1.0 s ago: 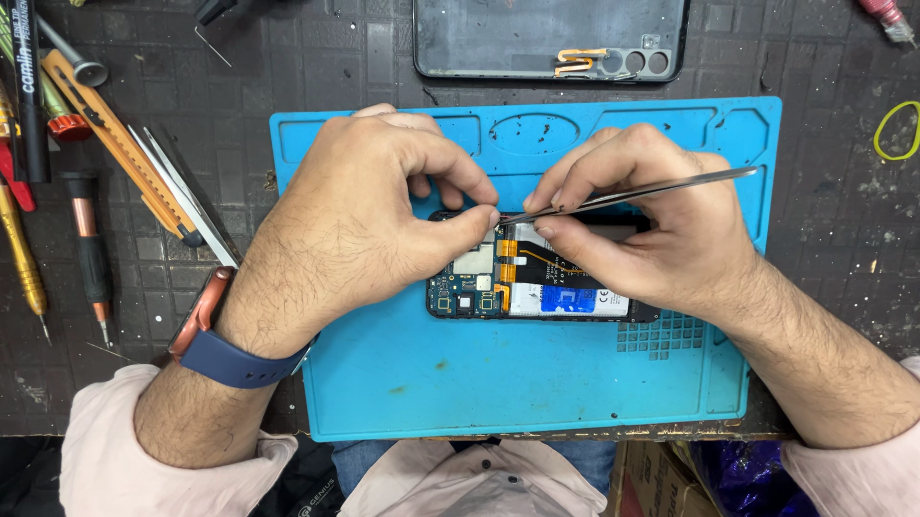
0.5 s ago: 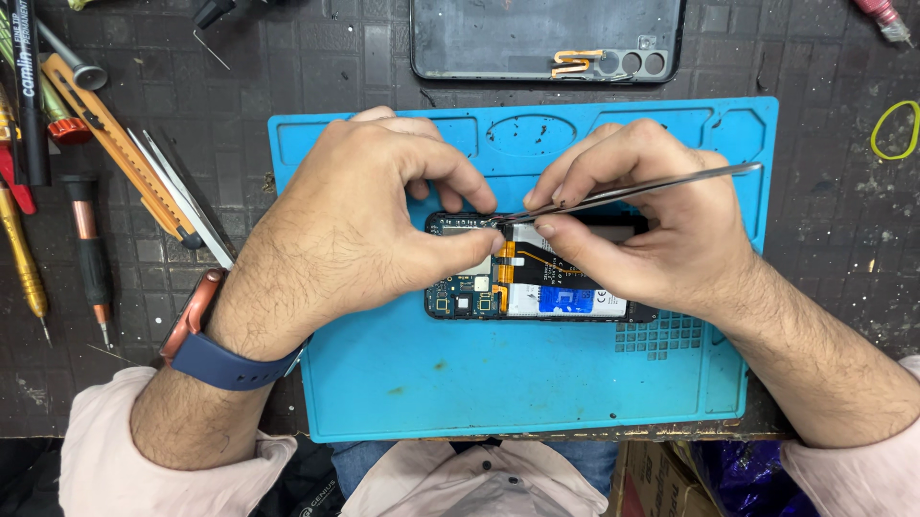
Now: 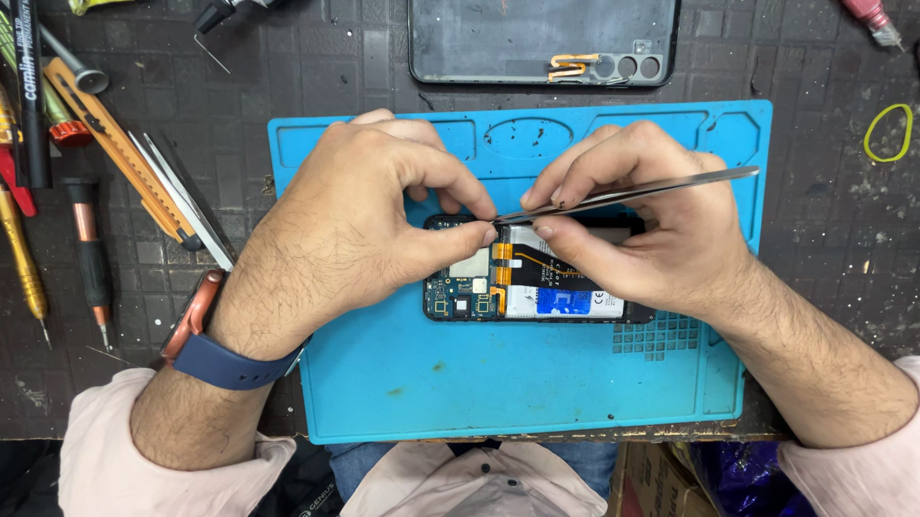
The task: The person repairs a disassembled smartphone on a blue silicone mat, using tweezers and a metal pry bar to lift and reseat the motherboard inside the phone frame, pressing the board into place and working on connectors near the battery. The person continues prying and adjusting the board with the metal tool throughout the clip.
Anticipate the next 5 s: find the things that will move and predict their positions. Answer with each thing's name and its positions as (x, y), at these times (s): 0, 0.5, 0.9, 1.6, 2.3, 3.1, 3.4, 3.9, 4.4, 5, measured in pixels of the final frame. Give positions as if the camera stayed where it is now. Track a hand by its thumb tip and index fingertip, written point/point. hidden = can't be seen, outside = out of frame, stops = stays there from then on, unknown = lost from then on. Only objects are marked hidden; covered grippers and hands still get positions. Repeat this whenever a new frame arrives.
long metal tweezers: (628, 194) (627, 193) (626, 199) (622, 211) (623, 211) (624, 218) (623, 218) (623, 220) (632, 217) (650, 187)
right hand: (543, 225)/(577, 192) (543, 221)/(576, 193) (542, 224)/(572, 199) (535, 230)/(569, 208) (535, 230)/(573, 206) (535, 232)/(570, 211) (533, 232)/(568, 211) (534, 234)/(569, 212) (539, 229)/(578, 209) (561, 208)/(598, 178)

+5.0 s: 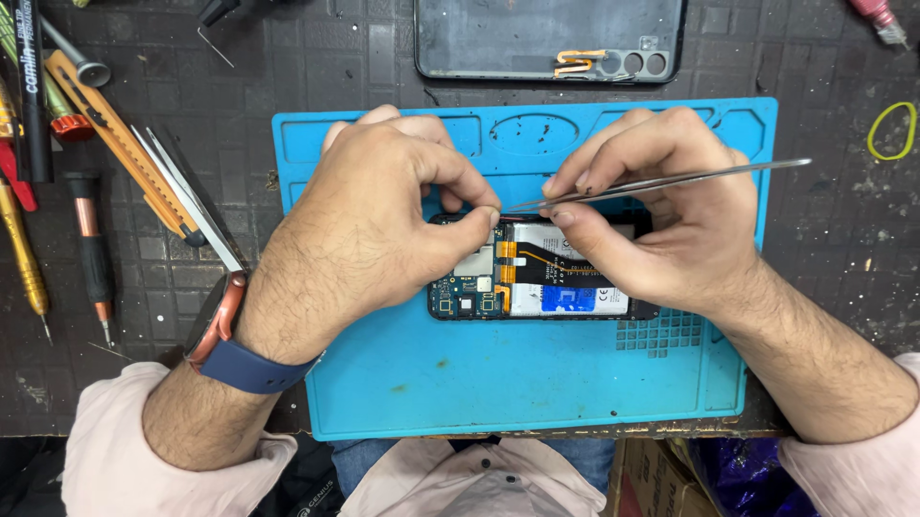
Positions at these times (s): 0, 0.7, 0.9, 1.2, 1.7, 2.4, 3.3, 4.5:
long metal tweezers: (655, 184) (673, 138) (679, 137) (686, 130) (677, 103) (630, 147) (644, 138) (632, 121)
left hand: (480, 225)/(471, 219) (481, 246)/(498, 229) (490, 253)/(497, 233) (497, 254)/(505, 224) (492, 341)/(480, 214) (484, 338)/(473, 211) (479, 331)/(497, 213) (482, 331)/(492, 208)
right hand: (565, 205)/(603, 175) (582, 165)/(627, 124) (584, 164)/(630, 122) (587, 157)/(635, 118) (592, 134)/(638, 85) (571, 191)/(585, 160) (580, 192)/(599, 153) (574, 190)/(607, 125)

